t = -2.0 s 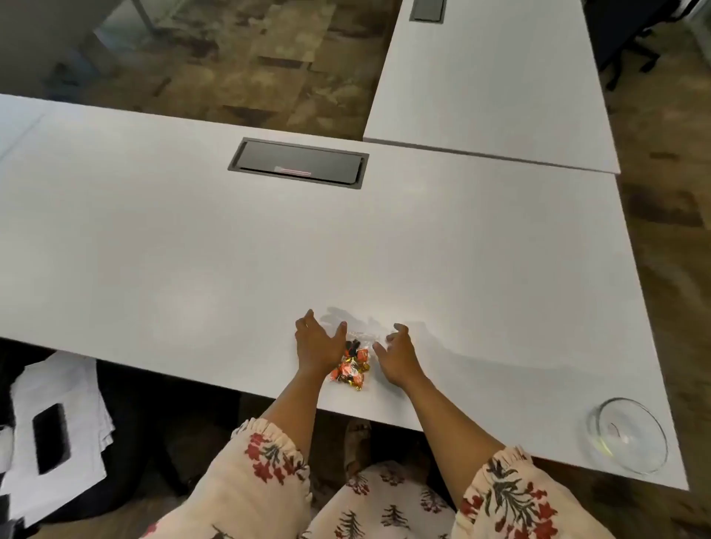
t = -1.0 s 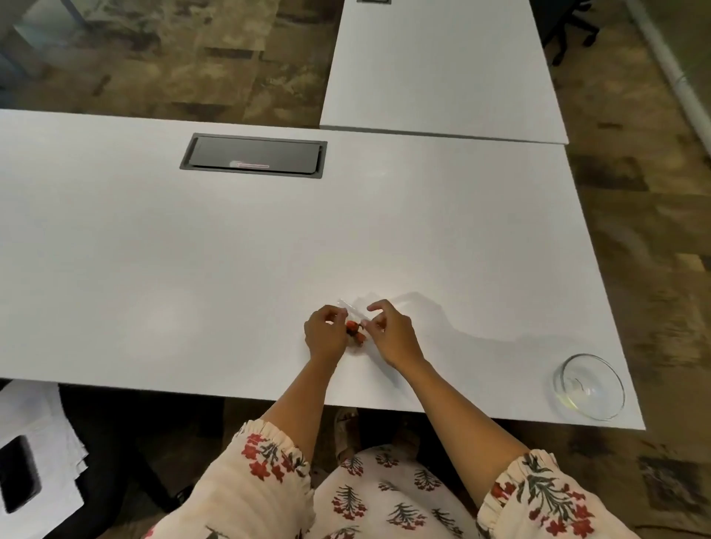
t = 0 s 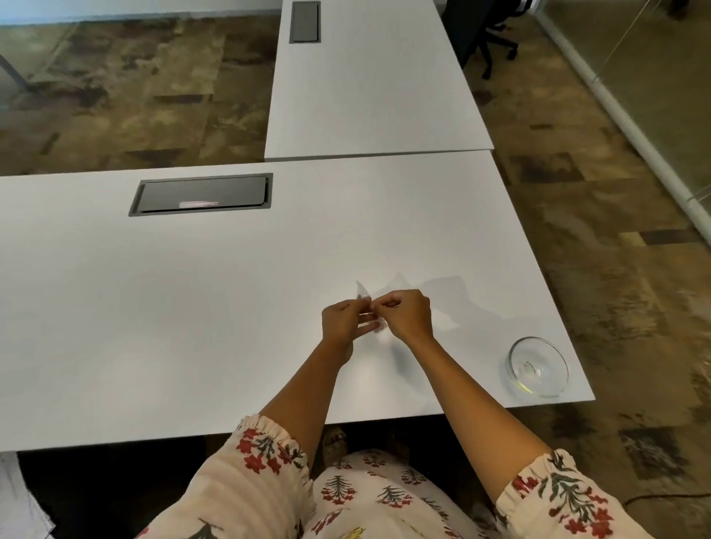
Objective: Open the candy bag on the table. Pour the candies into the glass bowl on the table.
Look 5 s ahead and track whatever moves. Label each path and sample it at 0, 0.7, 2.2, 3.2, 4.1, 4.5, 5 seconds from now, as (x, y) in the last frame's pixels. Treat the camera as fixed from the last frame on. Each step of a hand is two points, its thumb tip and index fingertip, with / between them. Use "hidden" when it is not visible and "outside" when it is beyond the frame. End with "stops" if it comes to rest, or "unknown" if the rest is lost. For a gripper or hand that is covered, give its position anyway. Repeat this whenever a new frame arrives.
clear plastic bag: (369, 306) (382, 304) (428, 313) (554, 367) (564, 372) (568, 352) (467, 311)
bunch of wrapped candies: (379, 325) (391, 325) (421, 324) (568, 375) (533, 369) stops
left hand: (369, 304)/(373, 309) (379, 304)/(385, 305) (423, 300)/(413, 301) (522, 347)/(519, 341) (513, 399)/(523, 369) (507, 375)/(507, 348) (449, 304)/(445, 309)
right hand: (373, 301)/(373, 303) (392, 298)/(387, 300) (443, 304)/(455, 301) (581, 357)/(561, 363) (589, 367)/(587, 370) (604, 346)/(589, 345) (490, 329)/(484, 321)

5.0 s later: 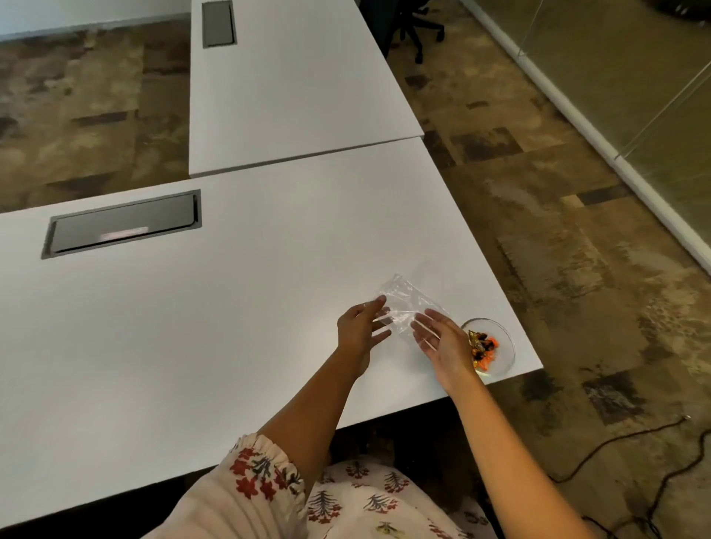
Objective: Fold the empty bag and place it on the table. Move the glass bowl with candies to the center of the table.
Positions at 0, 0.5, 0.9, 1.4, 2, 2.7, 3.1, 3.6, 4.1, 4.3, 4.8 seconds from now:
clear plastic bag: (407, 304) (359, 308) (302, 324) (245, 386) (243, 381) (220, 393) stops
bunch of wrapped candies: (481, 350) (481, 350) (481, 350) (481, 350) (481, 350) (481, 350) (481, 350) (483, 350) (460, 342) (430, 331) (344, 304)
glass bowl: (488, 347) (488, 347) (488, 347) (488, 347) (488, 347) (488, 347) (488, 347) (485, 346) (462, 337) (431, 327) (344, 300)
left hand: (385, 302)/(384, 307) (325, 318)/(328, 320) (252, 336)/(258, 336) (203, 406)/(198, 400) (203, 386)/(195, 376) (364, 315)/(363, 304) (439, 317)/(441, 314) (457, 313)/(475, 326) (425, 306)/(454, 319) (394, 298)/(421, 310) (300, 279)/(330, 288)
right hand: (429, 319)/(423, 313) (364, 318)/(366, 318) (337, 323)/(327, 333) (309, 347)/(302, 354) (339, 336)/(324, 348) (472, 325)/(451, 325) (537, 343)/(518, 332) (521, 347)/(499, 340) (476, 334)/(470, 327) (449, 322)/(441, 316) (362, 288)/(356, 286)

